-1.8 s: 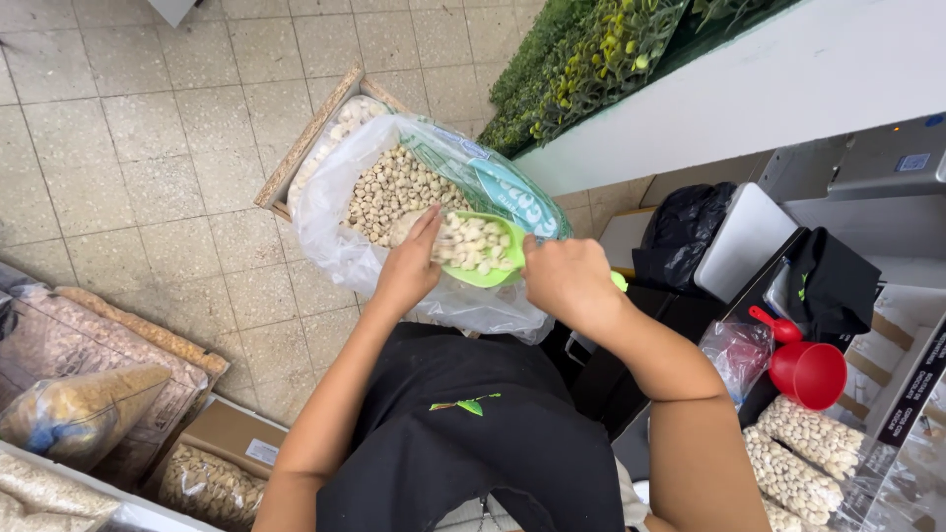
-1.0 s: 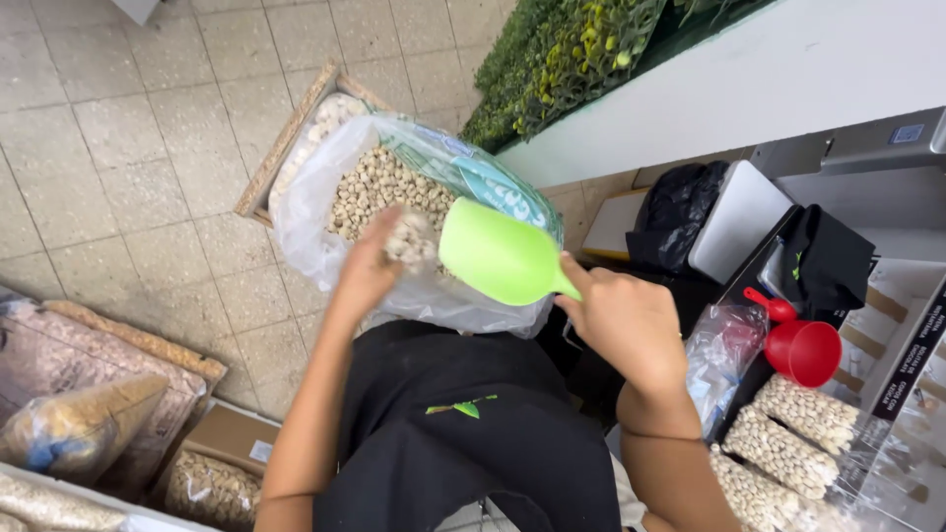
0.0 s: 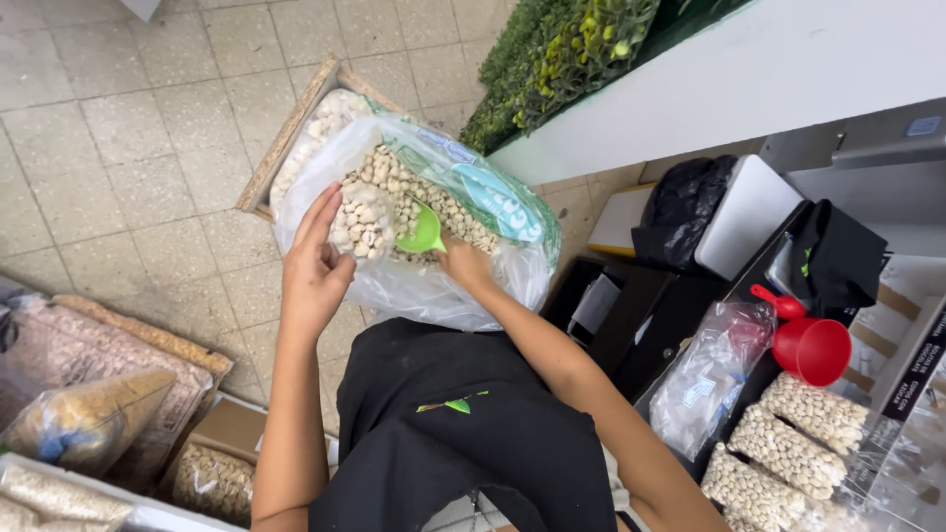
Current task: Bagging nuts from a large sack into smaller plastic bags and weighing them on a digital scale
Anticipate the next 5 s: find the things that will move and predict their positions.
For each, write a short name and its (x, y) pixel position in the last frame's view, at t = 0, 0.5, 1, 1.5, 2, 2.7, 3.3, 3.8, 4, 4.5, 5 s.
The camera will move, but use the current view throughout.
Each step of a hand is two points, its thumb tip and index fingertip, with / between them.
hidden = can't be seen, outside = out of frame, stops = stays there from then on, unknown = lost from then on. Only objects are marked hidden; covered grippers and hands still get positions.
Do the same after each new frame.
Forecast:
green plastic scoop: (423, 232) (439, 221) (483, 245) (518, 261) (502, 260) (506, 263) (524, 257) (445, 234) stops
small clear plastic bag of nuts: (362, 222) (355, 228) (367, 237) (417, 235) (415, 240) (416, 242) (404, 231) (402, 238) (411, 243) (415, 245) (417, 239)
left hand: (336, 265)/(336, 194) (320, 278)/(309, 198) (343, 276)/(344, 195) (409, 269)/(429, 209) (428, 283)/(456, 230) (420, 279)/(447, 225) (377, 258)/(394, 203) (379, 266)/(399, 210) (381, 269)/(406, 217) (379, 260)/(407, 234) (383, 253)/(383, 215)
right hand: (435, 252)/(439, 231) (472, 257)/(474, 238) (521, 286)/(524, 263) (571, 308)/(572, 282) (558, 296)/(556, 265) (559, 297)/(553, 264) (564, 306)/(568, 281) (457, 254)/(459, 231) (439, 237)/(443, 245) (460, 241)/(473, 253) (466, 238)/(474, 248)

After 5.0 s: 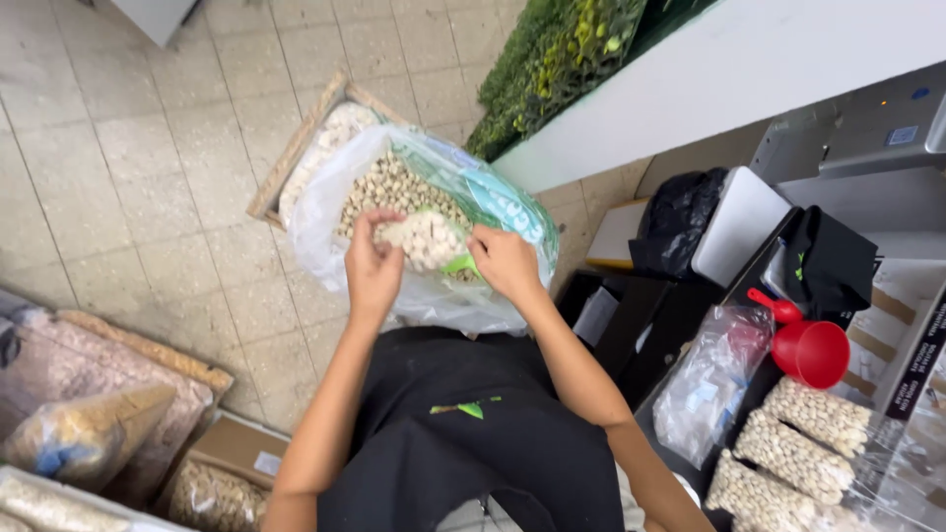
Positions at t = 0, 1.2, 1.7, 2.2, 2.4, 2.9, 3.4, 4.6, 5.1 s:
small clear plastic bag of nuts: (424, 241) (528, 282) (674, 421) outside outside outside outside (649, 443) (498, 345)
left hand: (392, 253)/(393, 217) (518, 221)/(535, 248) (622, 432)/(669, 350) outside outside outside outside (637, 499)/(662, 406) (498, 311)/(471, 290)
right hand: (470, 241)/(478, 252) (623, 318)/(611, 338) (703, 503)/(741, 450) outside outside outside outside (626, 501)/(660, 413) (486, 320)/(500, 282)

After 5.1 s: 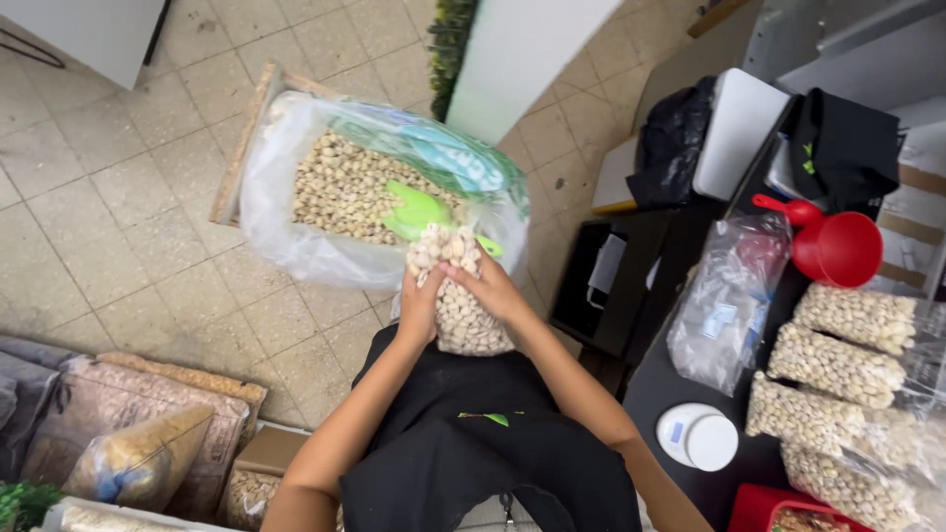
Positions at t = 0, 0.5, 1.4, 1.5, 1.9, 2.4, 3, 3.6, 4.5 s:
small clear plastic bag of nuts: (461, 294) (434, 285) (436, 291) (435, 291) (437, 295) (443, 300) (436, 299) (433, 293) (516, 295)
left hand: (450, 257)/(427, 244) (403, 224)/(419, 232) (378, 236)/(415, 241) (370, 237)/(414, 241) (389, 236)/(420, 243) (407, 255)/(429, 255) (386, 250)/(420, 250) (369, 238)/(416, 238) (513, 331)/(535, 261)
right hand: (439, 268)/(454, 230) (381, 233)/(414, 215) (391, 252)/(417, 236) (391, 251)/(418, 236) (396, 251)/(418, 238) (404, 250)/(422, 240) (398, 248)/(411, 239) (395, 241)/(407, 227) (521, 326)/(531, 269)

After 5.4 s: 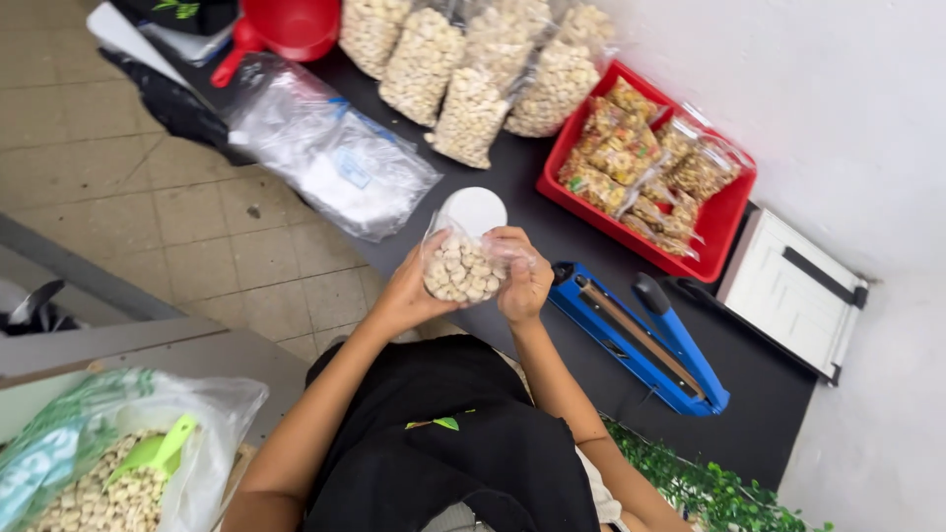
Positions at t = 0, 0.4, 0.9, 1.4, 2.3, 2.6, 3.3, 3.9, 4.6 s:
small clear plastic bag of nuts: (464, 267) (501, 201) (496, 197) (494, 202) (493, 205) (491, 192) (322, 320) (197, 494) outside
left hand: (464, 314)/(449, 229) (492, 239)/(497, 161) (476, 236)/(485, 156) (476, 236)/(486, 153) (474, 237)/(476, 162) (490, 228)/(483, 154) (340, 337)/(287, 301) (150, 521)/(145, 499) outside/(120, 515)
right hand: (526, 261)/(489, 251) (574, 209)/(552, 204) (491, 240)/(538, 173) (474, 244)/(523, 180) (478, 250)/(524, 182) (473, 230)/(506, 175) (340, 348)/(313, 286) (185, 505)/(146, 472) outside

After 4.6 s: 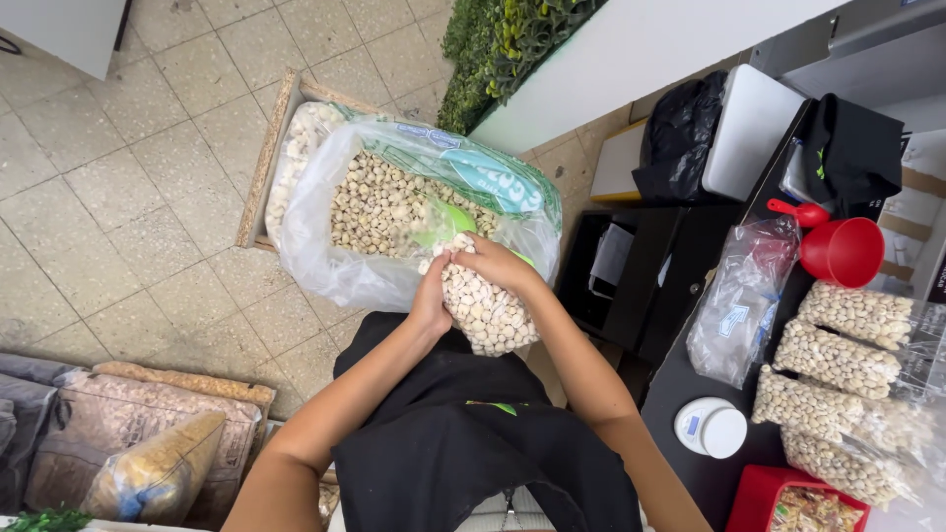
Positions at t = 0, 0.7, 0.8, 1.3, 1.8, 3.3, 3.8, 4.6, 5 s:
small clear plastic bag of nuts: (480, 299) (477, 297) (478, 298) (480, 304) (486, 291) (777, 503) (830, 501) (782, 471) (790, 471)
left hand: (448, 246)/(466, 252) (446, 259)/(455, 257) (443, 255)/(453, 253) (433, 251)/(457, 254) (493, 279)/(478, 249) (729, 499)/(798, 467) (786, 488)/(861, 481) (774, 485)/(825, 458) (774, 485)/(831, 447)
right hand: (447, 256)/(453, 238) (448, 256)/(459, 235) (443, 256)/(454, 235) (449, 263)/(462, 240) (491, 280)/(495, 247) outside/(814, 522) outside/(865, 528) (747, 461)/(791, 478) (753, 466)/(810, 486)

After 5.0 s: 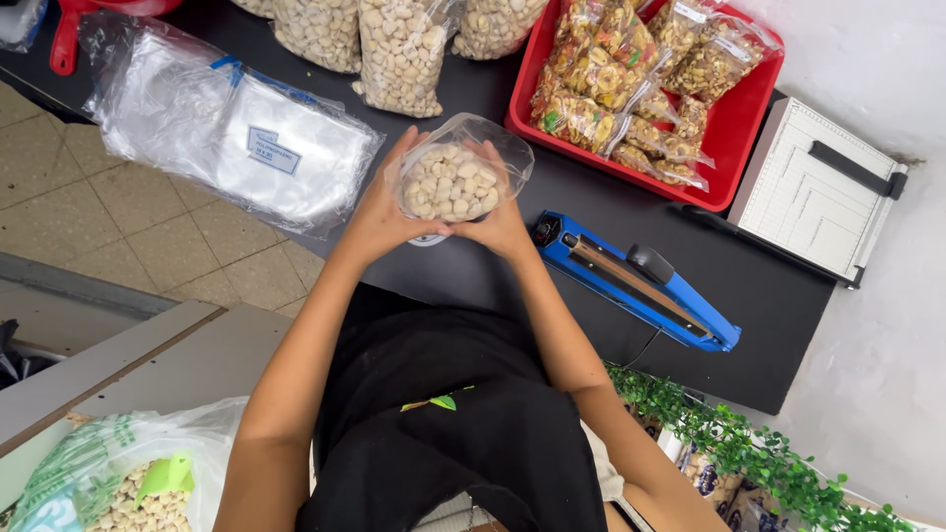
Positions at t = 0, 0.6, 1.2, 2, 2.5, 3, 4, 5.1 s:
small clear plastic bag of nuts: (455, 179) (452, 179) (452, 179) (449, 178) (407, 235) (268, 408) outside outside
left hand: (453, 235)/(411, 128) (429, 259)/(365, 158) (352, 258)/(299, 204) (426, 261)/(380, 158) (433, 289)/(373, 208) (315, 426)/(233, 408) outside outside
right hand: (441, 232)/(488, 139) (467, 251)/(533, 152) (490, 250)/(554, 171) (457, 241)/(505, 138) (402, 285)/(400, 195) (318, 452)/(241, 398) outside outside

